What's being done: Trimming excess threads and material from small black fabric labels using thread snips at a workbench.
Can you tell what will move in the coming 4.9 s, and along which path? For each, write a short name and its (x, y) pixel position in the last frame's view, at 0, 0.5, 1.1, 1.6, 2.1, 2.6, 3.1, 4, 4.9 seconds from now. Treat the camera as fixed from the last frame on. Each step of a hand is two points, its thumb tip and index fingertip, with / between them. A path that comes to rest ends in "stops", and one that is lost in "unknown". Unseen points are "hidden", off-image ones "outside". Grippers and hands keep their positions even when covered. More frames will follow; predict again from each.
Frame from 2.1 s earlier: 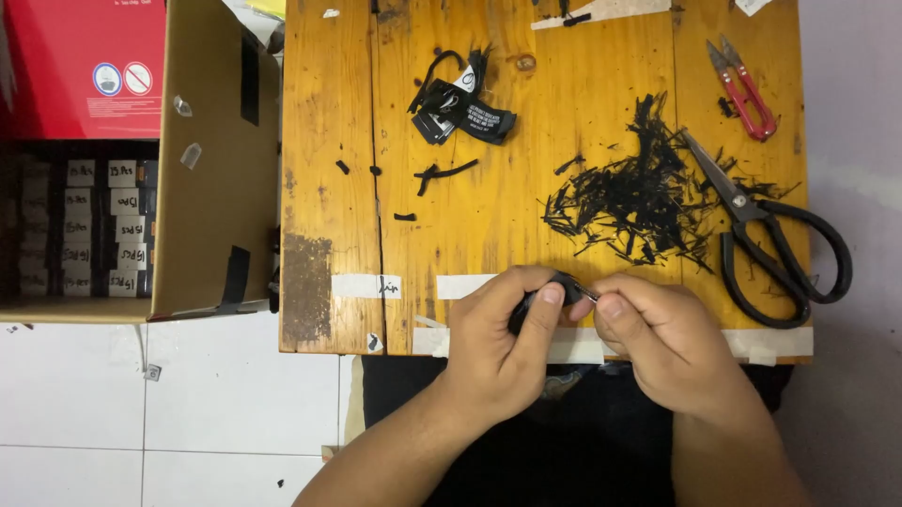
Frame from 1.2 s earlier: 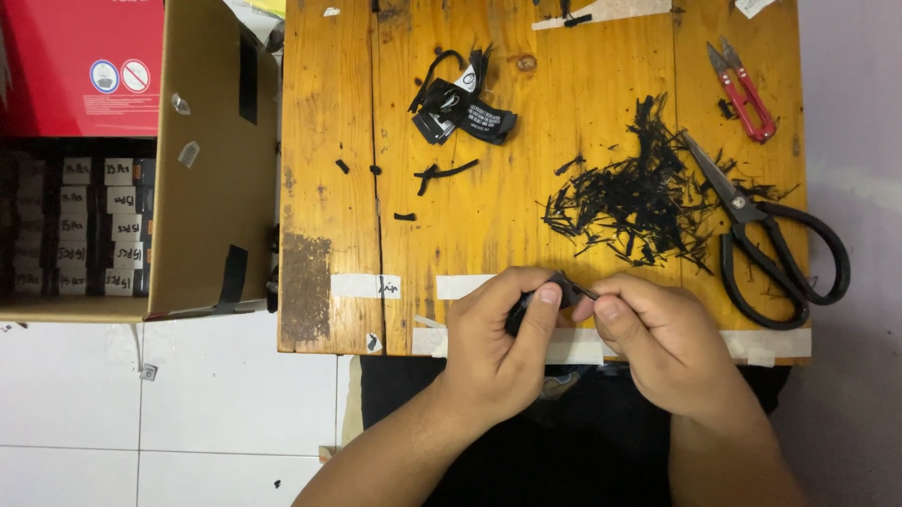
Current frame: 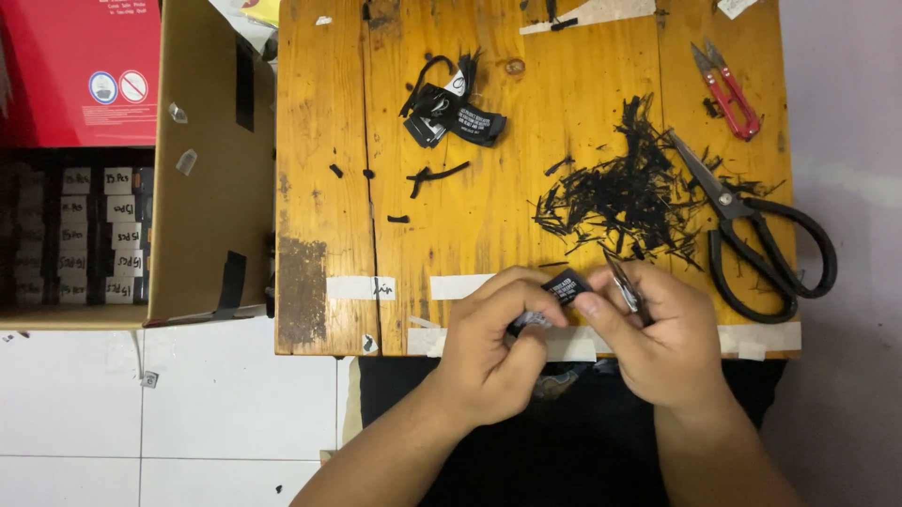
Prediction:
black thread snips: (627, 292) (627, 297) (576, 286) (568, 287) (567, 287) (570, 288) (568, 290) (571, 291) (609, 286)
black label bundle with white text: (547, 300) (542, 302) (503, 289) (501, 290) (501, 292) (503, 294) (505, 297) (514, 299) (566, 303)
left hand: (532, 326)/(563, 325) (565, 303)/(561, 281) (525, 284)/(529, 273) (525, 284)/(532, 276) (529, 285)/(536, 277) (531, 287)/(538, 279) (529, 284)/(540, 282) (538, 286)/(549, 288) (564, 332)/(578, 245)
right hand: (584, 301)/(590, 288) (585, 302)/(590, 293) (588, 303)/(561, 300) (582, 303)/(556, 299) (582, 303)/(557, 305) (585, 304)/(560, 306) (584, 304)/(556, 307) (584, 303)/(561, 308) (558, 324)/(579, 291)

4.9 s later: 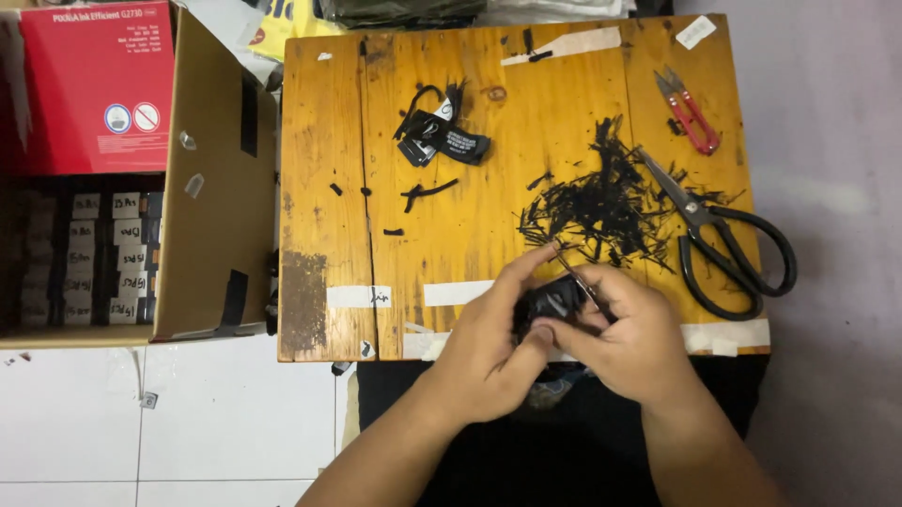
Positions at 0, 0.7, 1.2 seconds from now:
black thread snips: (588, 289) (603, 290) (606, 295)
left hand: (543, 326)/(553, 249) (564, 311)/(553, 280) (546, 310)/(556, 292)
right hand: (542, 325)/(561, 294) (552, 311)/(575, 271) (577, 315)/(577, 295)

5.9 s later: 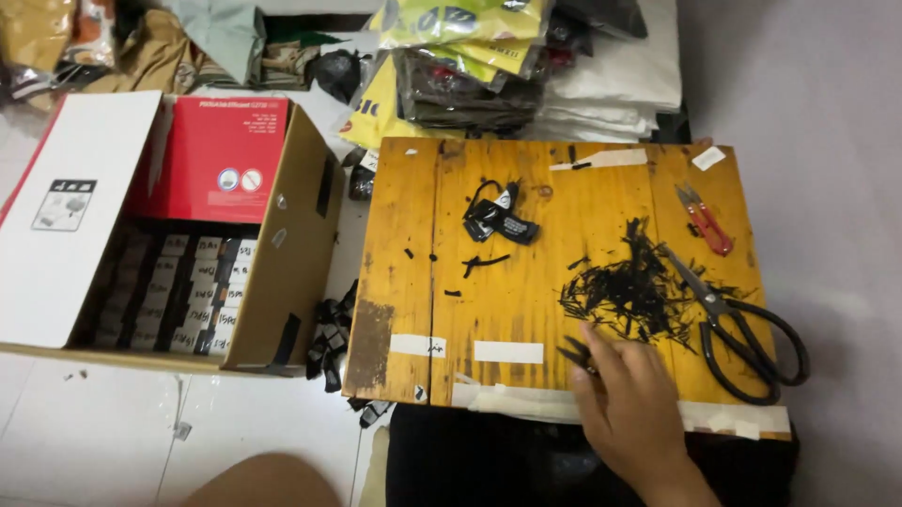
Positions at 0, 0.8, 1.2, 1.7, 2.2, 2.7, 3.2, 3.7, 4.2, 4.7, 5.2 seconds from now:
black thread snips: (582, 358) (630, 331) (638, 368) (654, 347) (674, 335) (653, 348) (660, 349) (649, 357) (644, 362) (648, 370) (641, 364)
black label bundle with white logo: (503, 223) (537, 262) (583, 352) (577, 342) (604, 356) (585, 361) (579, 356) (578, 353) (578, 353) (578, 353) (567, 367)
left hand: (474, 323)/(468, 233) (519, 254)/(522, 246) (584, 343)/(580, 307) (585, 340)/(587, 360) (611, 390)/(620, 344) (609, 378)/(602, 334) (594, 364)/(583, 343) (594, 363)/(589, 342) (593, 360)/(586, 339) (590, 359)/(585, 349) (584, 369)/(577, 367)
right hand: (577, 370)/(581, 321) (591, 325)/(598, 281) (589, 359)/(591, 352) (606, 350)/(605, 330) (634, 340)/(629, 335) (615, 348)/(612, 351) (617, 357)/(619, 339) (613, 355)/(606, 349) (609, 358)/(604, 340) (597, 365)/(598, 349) (592, 361)/(591, 354)

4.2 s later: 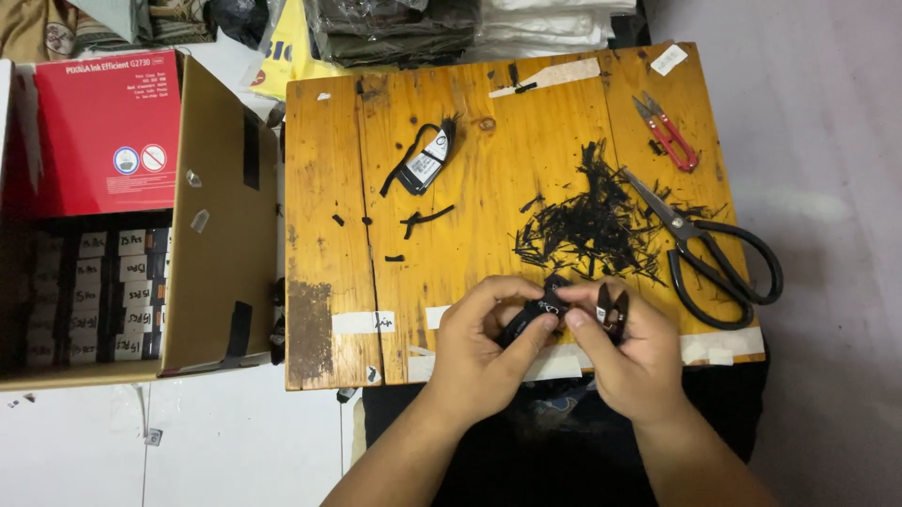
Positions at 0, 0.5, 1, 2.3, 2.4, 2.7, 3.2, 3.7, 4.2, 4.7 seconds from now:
black thread snips: (610, 313) (614, 321) (608, 315) (565, 315) (563, 316) (567, 316) (573, 324) (597, 319) (592, 316) (589, 317)
black label bundle with white logo: (536, 313) (536, 312) (526, 329) (508, 317) (505, 318) (502, 320) (504, 322) (532, 310) (525, 310) (524, 311)
left hand: (552, 320)/(542, 297) (549, 319)/(542, 308) (544, 330)/(536, 329) (528, 308)/(534, 310) (529, 307)/(536, 307) (528, 310)/(532, 307) (530, 311)/(541, 310) (558, 300)/(571, 300) (555, 299)/(562, 299) (549, 297)/(566, 304)
right hand: (572, 312)/(565, 293) (559, 321)/(559, 305) (554, 318)/(552, 310) (571, 326)/(549, 312) (569, 328)/(551, 312) (569, 324)/(552, 320) (565, 335)/(551, 321) (593, 329)/(580, 310) stops

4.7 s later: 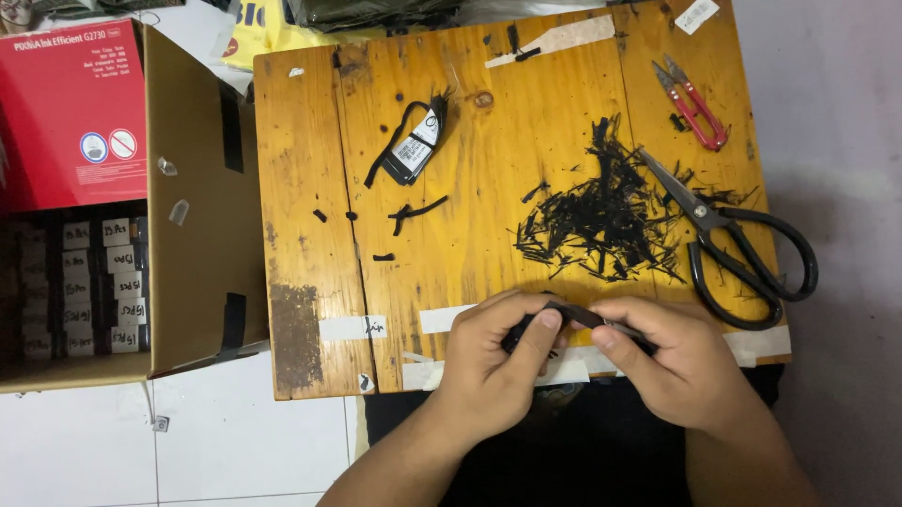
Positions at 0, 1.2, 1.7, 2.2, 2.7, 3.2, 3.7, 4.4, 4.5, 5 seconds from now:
black thread snips: (599, 323) (599, 320) (600, 324) (601, 325) (601, 325) (602, 326) (624, 307) (645, 327) (645, 327) (639, 334)
black label bundle with white logo: (527, 327) (530, 326) (537, 328) (539, 329) (540, 331) (544, 333) (555, 325) (561, 318) stops
left hand: (555, 312)/(574, 318) (553, 311)/(577, 316) (565, 318)/(582, 322) (568, 319)/(584, 333) (571, 320)/(582, 338) (573, 321)/(585, 343) (565, 338)/(580, 335) (555, 333)/(553, 315) (556, 334)/(555, 313) (560, 333)/(567, 309)
right hand: (598, 333)/(586, 316) (599, 331)/(584, 315) (597, 336)/(587, 318) (597, 335)/(589, 322) (599, 337)/(592, 319) (598, 335)/(592, 322) (627, 320)/(605, 319) (592, 331)/(602, 308) (590, 330)/(601, 304) (586, 341)/(599, 320)

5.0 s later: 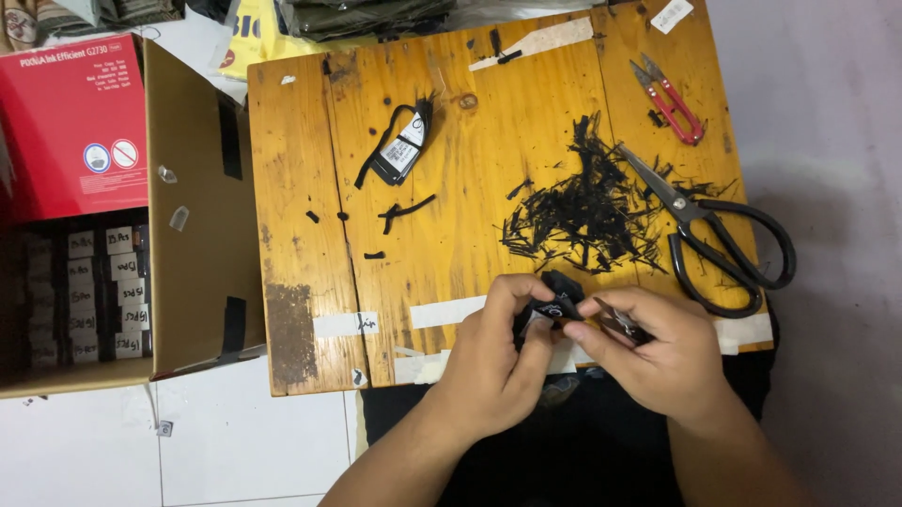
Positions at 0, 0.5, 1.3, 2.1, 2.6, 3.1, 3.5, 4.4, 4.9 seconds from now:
black thread snips: (620, 323) (617, 322) (627, 340) (593, 320) (586, 320) stops
black label bundle with white logo: (547, 307) (549, 309) (552, 320) (518, 301) (513, 303) (514, 304) (515, 304) (512, 304) (522, 307)
left hand: (541, 321)/(548, 298) (542, 327)/(559, 306) (568, 334)/(577, 346) (532, 313)/(552, 306) (533, 304)/(552, 306) (536, 302)/(557, 304) (538, 302)/(559, 304) (525, 299)/(549, 310) (539, 305)/(559, 318)
right hand: (570, 331)/(583, 310) (572, 325)/(584, 311) (575, 338)/(579, 326) (587, 330)/(571, 322) (579, 319)/(564, 321) (574, 319)/(567, 328) stops

